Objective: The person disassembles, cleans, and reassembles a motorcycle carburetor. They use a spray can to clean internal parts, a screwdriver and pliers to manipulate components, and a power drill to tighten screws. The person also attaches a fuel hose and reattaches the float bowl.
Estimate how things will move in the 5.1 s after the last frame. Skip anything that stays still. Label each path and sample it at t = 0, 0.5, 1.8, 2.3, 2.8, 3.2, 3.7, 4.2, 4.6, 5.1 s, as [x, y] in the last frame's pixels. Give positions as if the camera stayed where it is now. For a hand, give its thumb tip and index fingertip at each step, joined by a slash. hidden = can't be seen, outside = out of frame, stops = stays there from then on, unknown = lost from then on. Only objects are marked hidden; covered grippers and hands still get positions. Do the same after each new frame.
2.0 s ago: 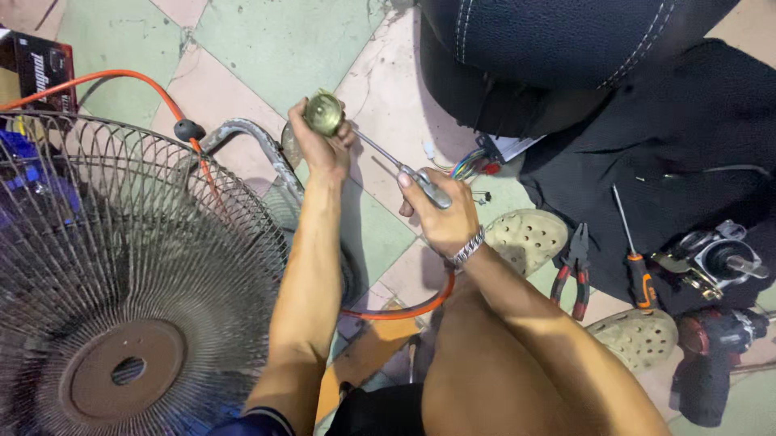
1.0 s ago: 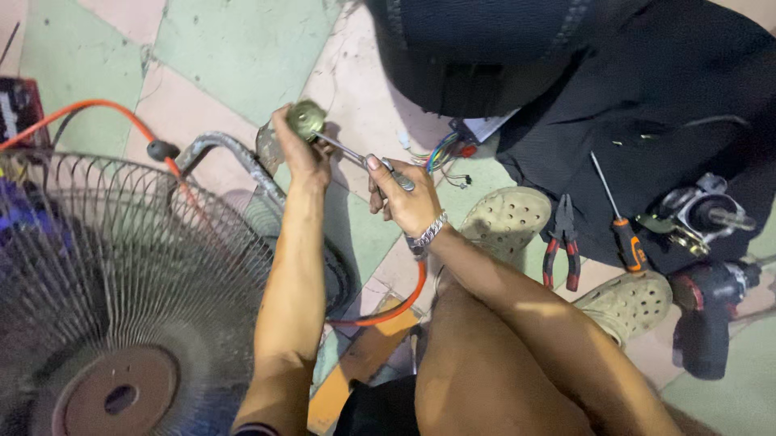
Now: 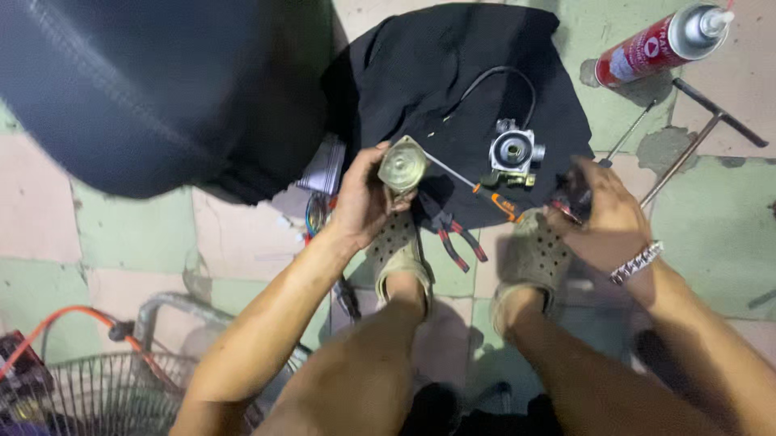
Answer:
brass carburetor cap: [403, 165] [465, 149] [483, 168] [498, 176] [519, 187] [517, 187] [519, 199] [521, 190] [522, 172] [521, 175]
silver carburetor body with black hose: [514, 151] [518, 159] [537, 193] [530, 195] [532, 198] [531, 197] [540, 198] [532, 188] [529, 169] [528, 170]
left hand: [381, 148]/[413, 158] [444, 135]/[464, 140] [479, 156]/[486, 147] [501, 179]/[497, 154] [535, 200]/[513, 162] [533, 200]/[507, 162] [523, 226]/[525, 171] [511, 212]/[520, 163] [505, 198]/[516, 149] [509, 194]/[521, 148]
right hand: [542, 220]/[570, 162] [507, 195]/[528, 132] [514, 231]/[536, 171] [509, 233]/[529, 170] [505, 235]/[525, 173] [506, 234]/[519, 167] [513, 242]/[521, 178] [515, 222]/[522, 166] [524, 188]/[525, 151] [524, 187]/[520, 154]

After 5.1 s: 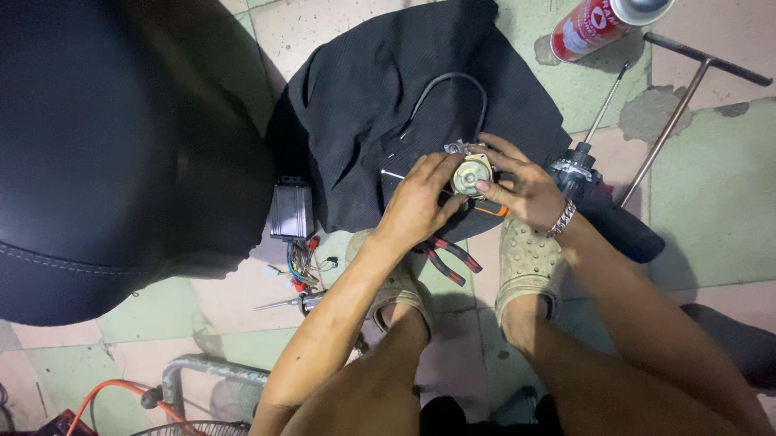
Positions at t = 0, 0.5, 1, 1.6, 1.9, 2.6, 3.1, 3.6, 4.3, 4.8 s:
black and red cordless drill: [592, 202] [592, 202] [592, 202] [592, 202] [592, 202] [592, 202] [592, 202] [592, 202] [582, 192] [720, 249]
small metal screw: [403, 136] [403, 136] [428, 164] [456, 195] [457, 195] [456, 196] [455, 197] [456, 196] hidden hidden
small metal screw: [390, 155] [390, 155] [390, 155] [390, 155] [390, 155] [442, 152] [482, 150] [484, 155] [496, 157] [497, 159]
left hand: [462, 199]/[460, 152] [462, 200]/[458, 153] [405, 138]/[401, 133] [455, 196]/[452, 196] [458, 194]/[450, 194] [393, 147]/[384, 144] [472, 152]/[468, 142] [480, 152]/[467, 139] [479, 181]/[470, 136] [484, 183]/[472, 137]
right hand: [479, 186]/[471, 151] [478, 183]/[471, 148] [477, 184]/[471, 151] [478, 182]/[474, 147] [478, 181]/[473, 146] [478, 182]/[473, 147] [477, 182]/[474, 147] [477, 182]/[473, 147] [580, 218]/[608, 169] [665, 291]/[661, 274]

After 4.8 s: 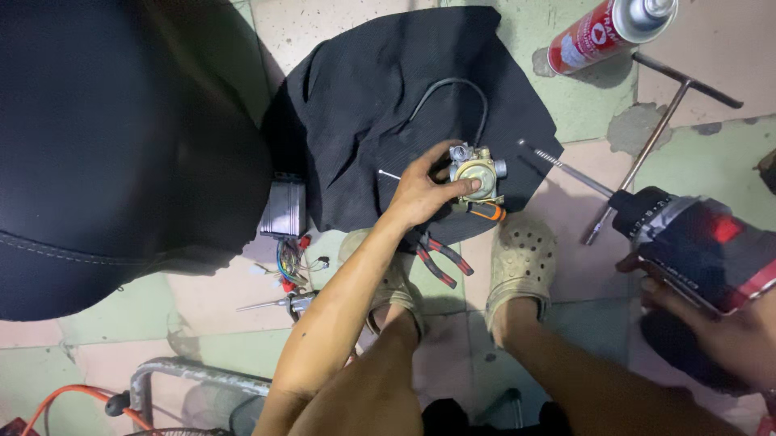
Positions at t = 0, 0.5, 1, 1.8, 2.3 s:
black and red cordless drill: [697, 248] [677, 237] [676, 235] [639, 228] [632, 231]
right hand: [647, 291]/[643, 275] [618, 277]/[621, 268] [625, 281]/[625, 271] [645, 288]/[643, 263] [662, 290]/[648, 256]

